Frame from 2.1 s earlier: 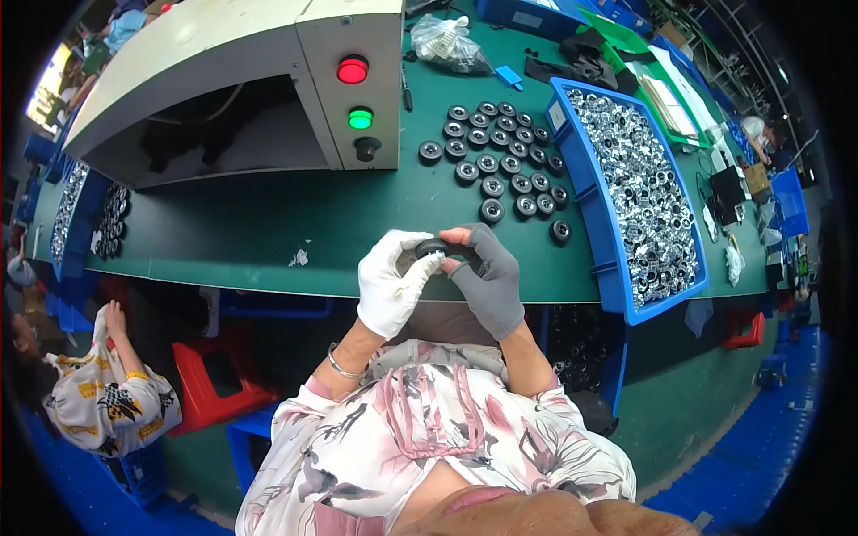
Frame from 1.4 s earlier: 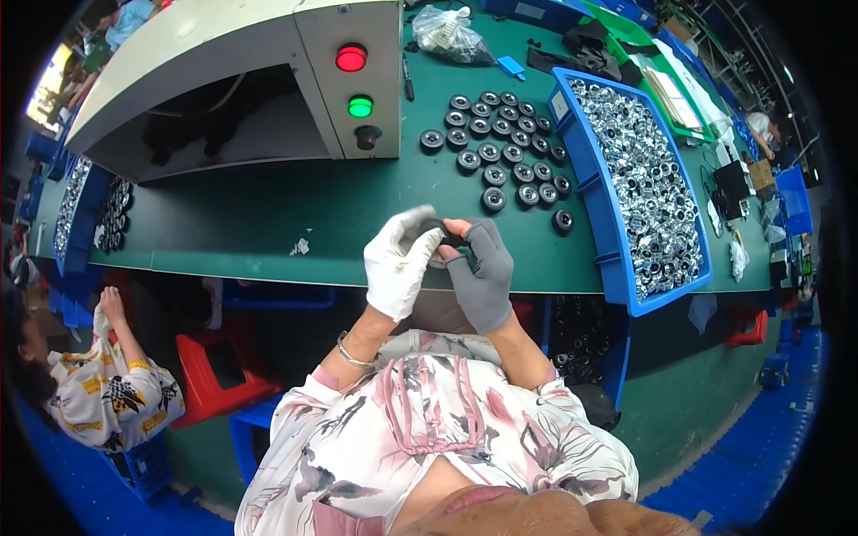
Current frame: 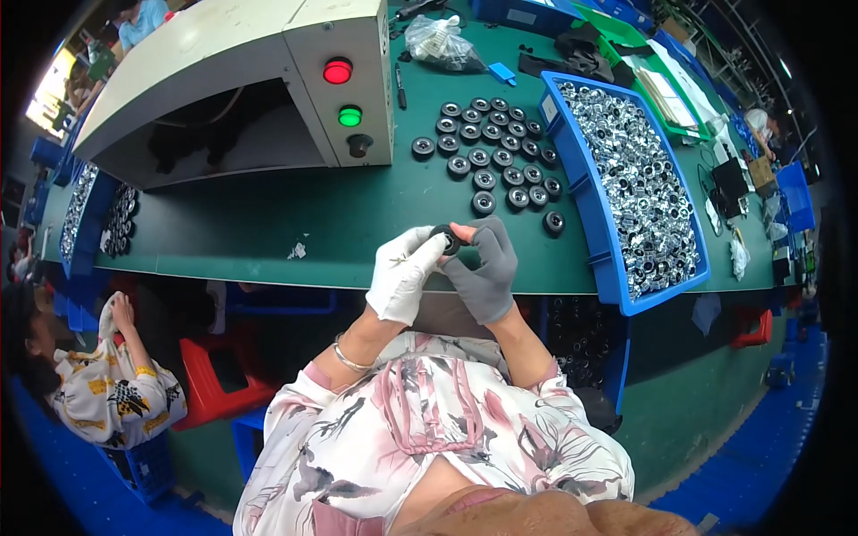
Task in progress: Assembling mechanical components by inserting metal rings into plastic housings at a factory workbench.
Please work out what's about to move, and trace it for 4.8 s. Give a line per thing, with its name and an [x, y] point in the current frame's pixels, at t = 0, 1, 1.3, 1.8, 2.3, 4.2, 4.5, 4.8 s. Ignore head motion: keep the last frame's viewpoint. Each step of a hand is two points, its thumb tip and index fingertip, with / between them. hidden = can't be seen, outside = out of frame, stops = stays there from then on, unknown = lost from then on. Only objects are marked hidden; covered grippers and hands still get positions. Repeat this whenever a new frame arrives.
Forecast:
left hand: [440, 239]/[446, 231] [447, 252]/[455, 253] [453, 256]/[458, 255] [450, 244]/[458, 231] [442, 242]/[456, 237] [446, 256]/[450, 237] [429, 245]/[427, 222] [445, 254]/[441, 225]
right hand: [444, 257]/[454, 223] [446, 268]/[450, 230] [450, 273]/[454, 237] [466, 241]/[465, 236] [458, 258]/[458, 219] [466, 238]/[454, 234] [448, 257]/[447, 237] [450, 262]/[440, 228]

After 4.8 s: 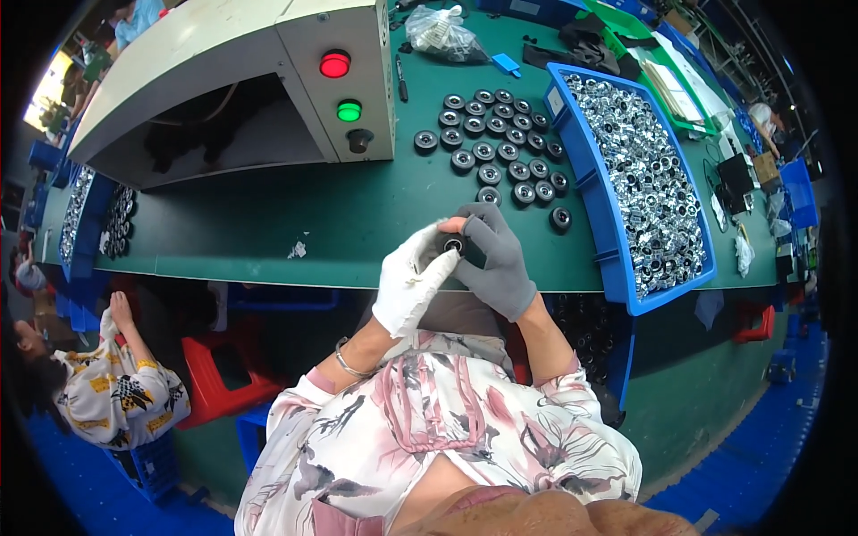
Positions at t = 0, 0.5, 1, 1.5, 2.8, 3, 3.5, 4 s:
black toy wheel with chrome hub: [452, 245] [449, 245] [463, 239] [461, 247] [487, 181] [478, 182] [449, 206] [449, 206]
left hand: [451, 252]/[446, 222] [449, 252]/[454, 232] [452, 262]/[448, 223] [456, 267]/[449, 229] [390, 261]/[396, 230] [336, 262]/[340, 238] [375, 294]/[382, 279] [387, 307]/[391, 290]
right hand: [456, 260]/[445, 226] [454, 258]/[452, 227] [463, 258]/[465, 227] [464, 265]/[464, 229] [481, 197]/[485, 172] [471, 196]/[476, 169] [466, 262]/[390, 62] unknown

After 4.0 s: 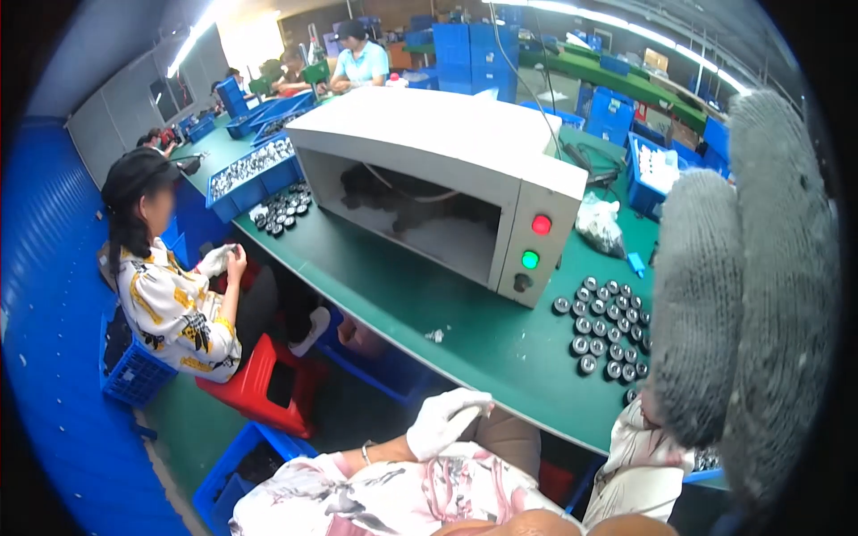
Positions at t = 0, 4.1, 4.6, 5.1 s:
left hand: [477, 412]/[488, 400] [200, 265]/[197, 261] [232, 286]/[226, 289] [426, 279]/[426, 261]

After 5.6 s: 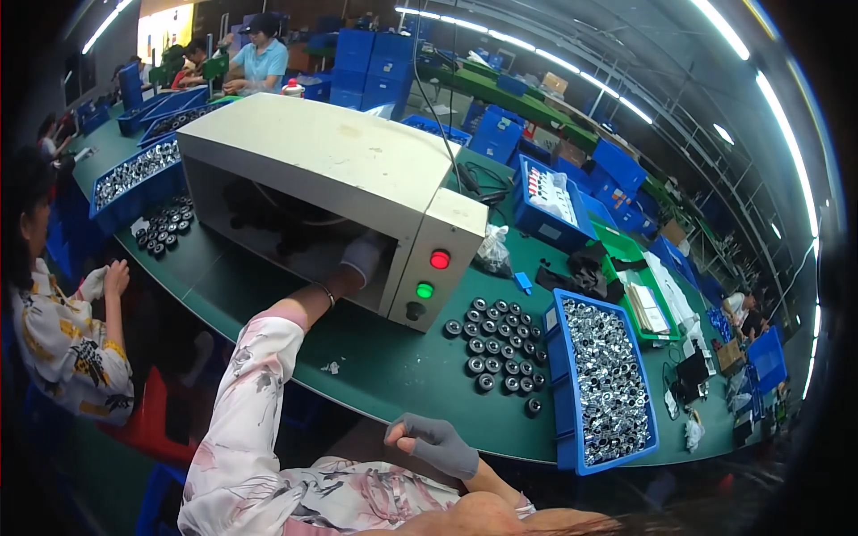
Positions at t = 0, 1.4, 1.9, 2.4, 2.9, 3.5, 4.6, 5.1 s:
left hand: [378, 251]/[384, 242] [365, 233]/[364, 221] [374, 216]/[374, 200] [382, 209]/[388, 201] unknown
right hand: [400, 442]/[391, 440] [399, 443]/[391, 443] [389, 444]/[380, 445] [382, 443]/[373, 444] unknown

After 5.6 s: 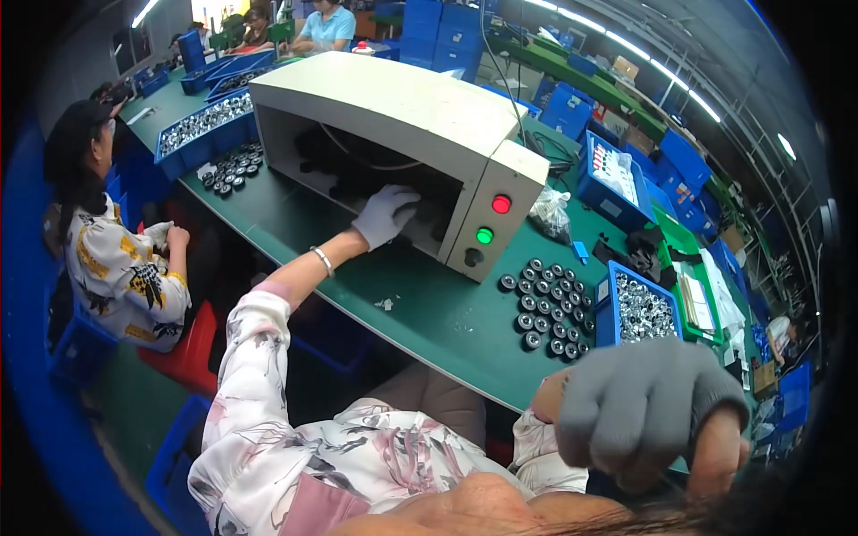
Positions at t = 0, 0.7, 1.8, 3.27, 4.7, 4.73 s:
black rubber toy tire: hidden hidden hidden [447, 326] [496, 363] [494, 363]
left hand: [416, 210]/[422, 197] [412, 246]/[421, 228] [438, 224]/[436, 207] [438, 321]/[443, 321] [488, 369]/[489, 360] [487, 371]/[488, 363]
right hand: [724, 480]/[661, 527] [548, 501]/[495, 484] [454, 431]/[425, 415] [450, 341]/[458, 336] [502, 365]/[496, 368] [501, 366]/[496, 369]

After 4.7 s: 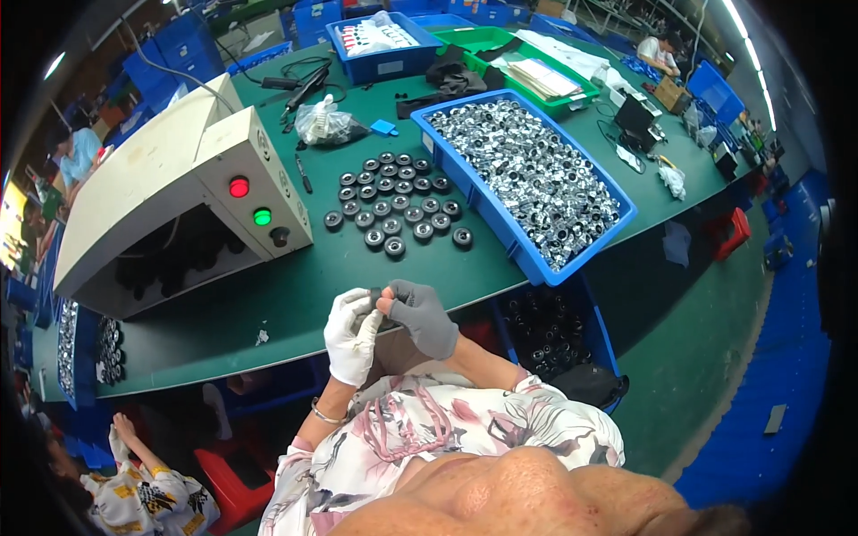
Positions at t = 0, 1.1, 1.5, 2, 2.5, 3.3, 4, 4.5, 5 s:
black rubber toy tire: [377, 300] [374, 288] [384, 277] [397, 270] [392, 271] [380, 285] [361, 271] [365, 273] [350, 285]
chrome metal hub ring: hidden hidden [534, 164] [401, 269] [401, 278] hidden hidden [371, 276] hidden
left hand: [379, 311]/[373, 304] [364, 288]/[375, 285] [365, 273]/[383, 269] [379, 272]/[395, 266] [397, 281]/[393, 269] [386, 294]/[375, 282] [358, 280]/[349, 263] [373, 286]/[360, 269] [360, 289]/[355, 278]
right hand: [382, 299]/[382, 303] [549, 187]/[536, 182] [536, 183]/[534, 164] [409, 275]/[402, 261] [410, 281]/[403, 259] [389, 292]/[388, 273] [375, 275]/[369, 254] [379, 279]/[371, 259] [372, 292]/[356, 271]

